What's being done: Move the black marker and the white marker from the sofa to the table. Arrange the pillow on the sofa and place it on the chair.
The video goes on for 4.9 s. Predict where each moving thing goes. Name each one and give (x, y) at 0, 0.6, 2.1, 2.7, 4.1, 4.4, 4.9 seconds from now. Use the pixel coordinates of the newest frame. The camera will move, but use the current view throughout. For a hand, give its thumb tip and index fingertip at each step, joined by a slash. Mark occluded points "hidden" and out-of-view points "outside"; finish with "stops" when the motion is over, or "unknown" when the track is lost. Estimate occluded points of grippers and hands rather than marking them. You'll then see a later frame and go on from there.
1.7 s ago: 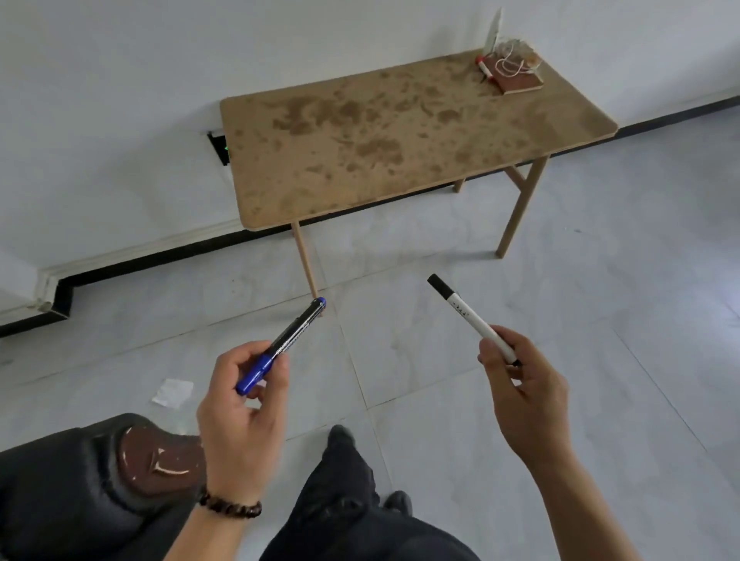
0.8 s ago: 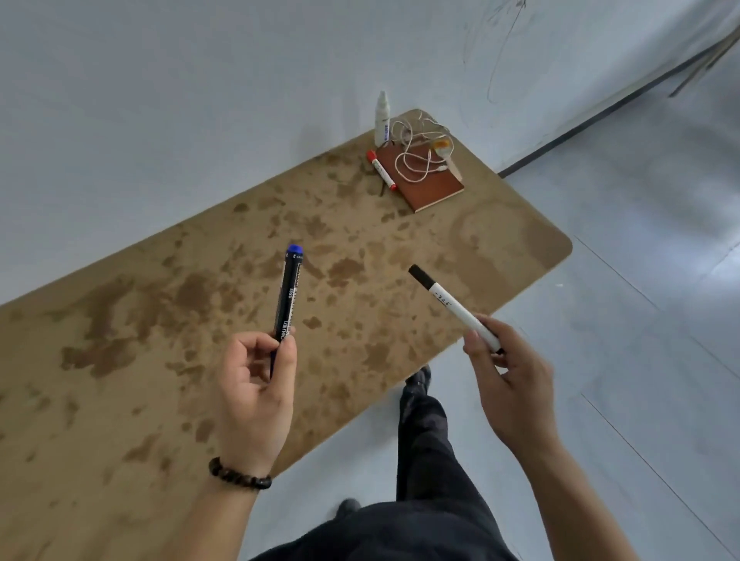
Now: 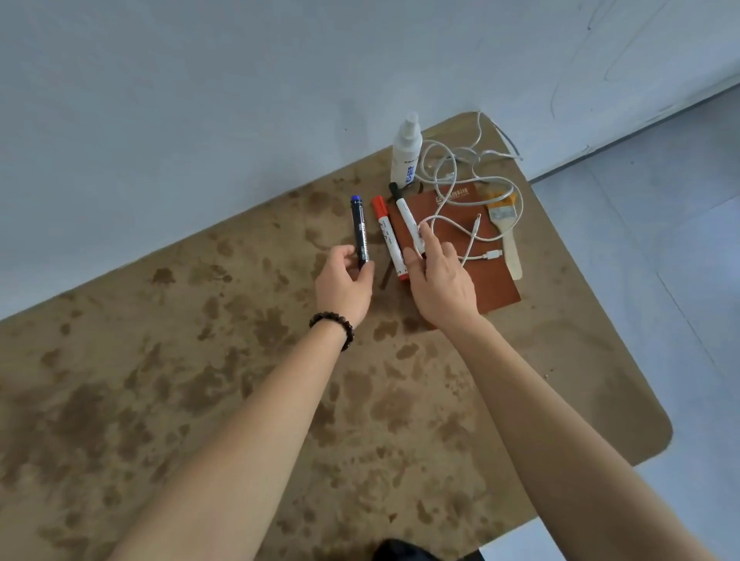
black marker with blue cap: (361, 232) (377, 238) hidden hidden hidden hidden hidden
right hand: (414, 246)/(427, 219) (408, 264)/(420, 228) outside unknown

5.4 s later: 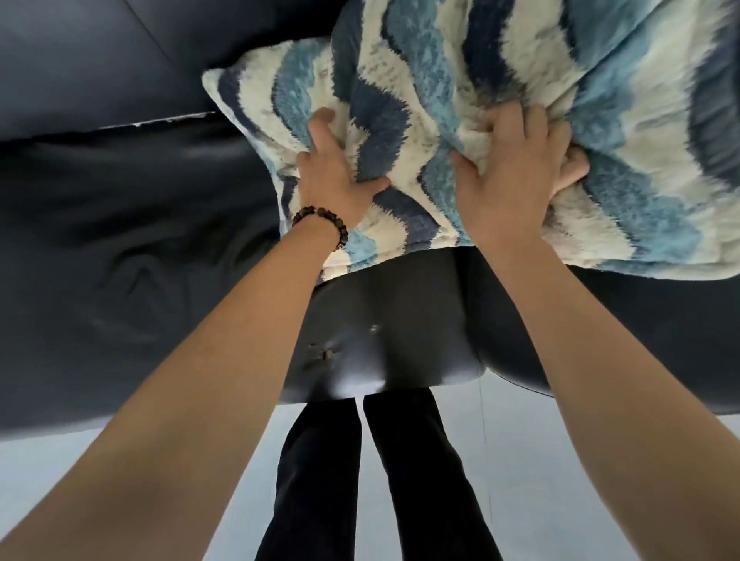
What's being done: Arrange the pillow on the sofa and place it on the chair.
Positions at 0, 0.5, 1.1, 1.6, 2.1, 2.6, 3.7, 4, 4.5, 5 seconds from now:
blue and cream zigzag pillow: (474, 133) (114, 74) (132, 96) (99, 105) (121, 91) (139, 103) stops
left hand: (389, 177)/(338, 124) (74, 221)/(25, 197) outside outside (36, 132)/outside outside unknown
right hand: (459, 151)/(489, 127) (208, 196)/(246, 192) (220, 81)/outside (210, 85)/(212, 21) (239, 133)/(195, 24) (210, 393)/(217, 367) unknown

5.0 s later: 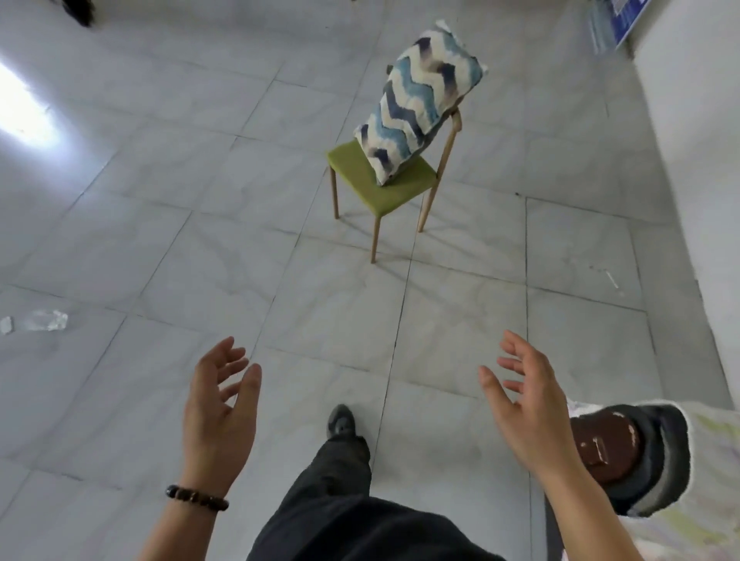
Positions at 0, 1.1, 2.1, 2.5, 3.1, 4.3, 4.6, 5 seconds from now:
blue and cream zigzag pillow: (416, 102) (416, 102) (420, 90) (460, 21) (404, 50) outside outside outside
left hand: (252, 370)/(235, 341) (353, 7)/outside (403, 76)/(399, 76) outside/(435, 3) (414, 52)/(421, 44) outside outside outside
right hand: (484, 372)/(503, 334) (421, 12)/(439, 5) (426, 68)/(443, 74) (468, 15)/(487, 3) (393, 59)/(406, 73) outside outside outside

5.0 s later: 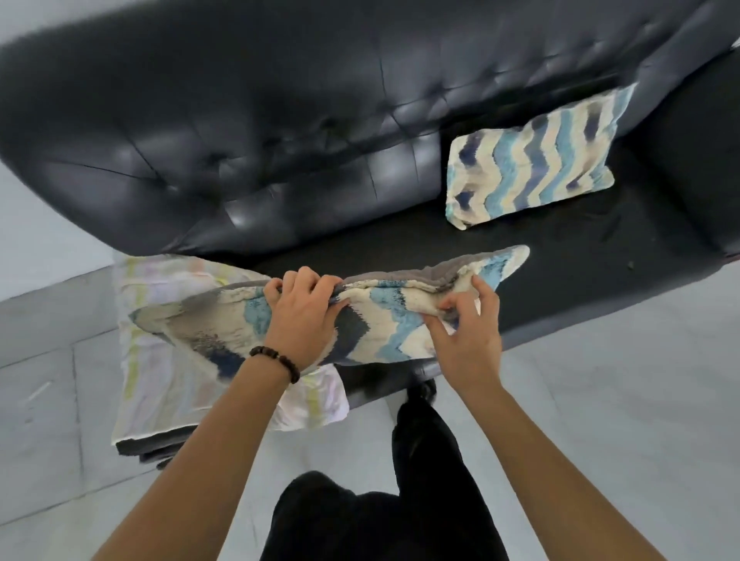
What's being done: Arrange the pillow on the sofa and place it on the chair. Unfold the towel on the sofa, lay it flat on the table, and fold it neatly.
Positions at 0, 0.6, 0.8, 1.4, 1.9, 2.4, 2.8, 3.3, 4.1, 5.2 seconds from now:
blue and cream zigzag pillow: (347, 318) (347, 206) (336, 203) (339, 203) (251, 284) (251, 284) (251, 284) (251, 284) (251, 284) hidden
white towel with pastel stripes: (185, 359) (185, 359) (185, 359) (185, 359) (185, 359) (185, 359) (213, 347) (180, 342) (601, 394) outside
left hand: (340, 294)/(336, 287) (331, 207)/(326, 191) (321, 234)/(302, 213) (313, 242)/(290, 237) (277, 290)/(269, 279) (186, 424)/(177, 408) (218, 391)/(217, 400) (226, 384)/(228, 370) (618, 357)/(605, 347) unknown
right hand: (426, 315)/(442, 308) (392, 212)/(396, 191) (381, 239)/(383, 216) (379, 226)/(401, 198) (348, 264)/(349, 239) (229, 428)/(223, 399) (263, 369)/(262, 368) (267, 347)/(286, 337) outside unknown

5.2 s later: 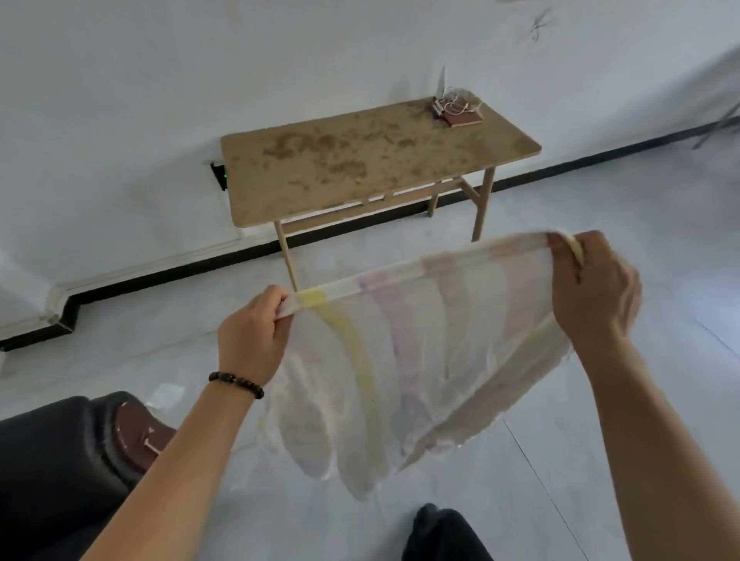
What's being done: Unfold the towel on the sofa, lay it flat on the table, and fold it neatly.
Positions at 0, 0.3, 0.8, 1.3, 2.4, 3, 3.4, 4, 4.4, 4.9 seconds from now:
white towel with pastel stripes: (410, 353) (433, 265) (406, 119) (351, 22) (351, 127) outside (325, 37) (342, 139) (341, 141) (342, 147)
left hand: (289, 300)/(283, 311) (343, 220)/(327, 236) (316, 39)/(279, 55) outside (265, 63)/(262, 68) outside outside (277, 199)/(274, 204) (294, 205)/(291, 203) (310, 209)/(291, 202)
right hand: (568, 233)/(574, 255) (530, 174)/(541, 198) (471, 3)/(491, 26) outside (407, 51)/(402, 54) outside (421, 6)/outside (421, 158)/(429, 161) (413, 172)/(419, 159) (385, 182)/(386, 173)

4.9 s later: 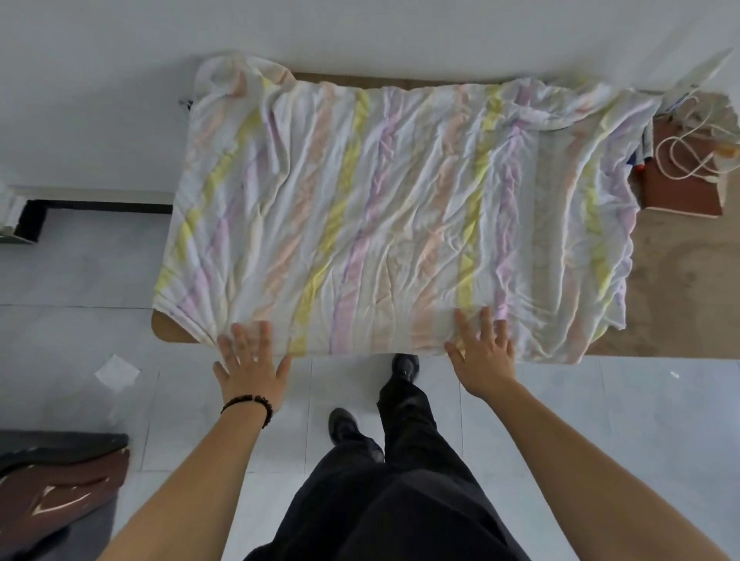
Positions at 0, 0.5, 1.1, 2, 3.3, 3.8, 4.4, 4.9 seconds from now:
white towel with pastel stripes: (399, 217) (399, 217) (492, 196) (566, 259) (717, 199) (651, 249) (649, 217) (643, 214)
left hand: (286, 352)/(259, 322) (397, 293)/(376, 265) (617, 289)/(580, 265) (666, 393)/(657, 385) outside outside/(735, 426) outside/(701, 360) (711, 333)/(676, 318)
right hand: (449, 340)/(461, 308) (544, 307)/(547, 287) (625, 270)/(624, 270) (723, 303)/(723, 310) outside outside/(719, 175) outside/(721, 140) (709, 218)/(705, 175)

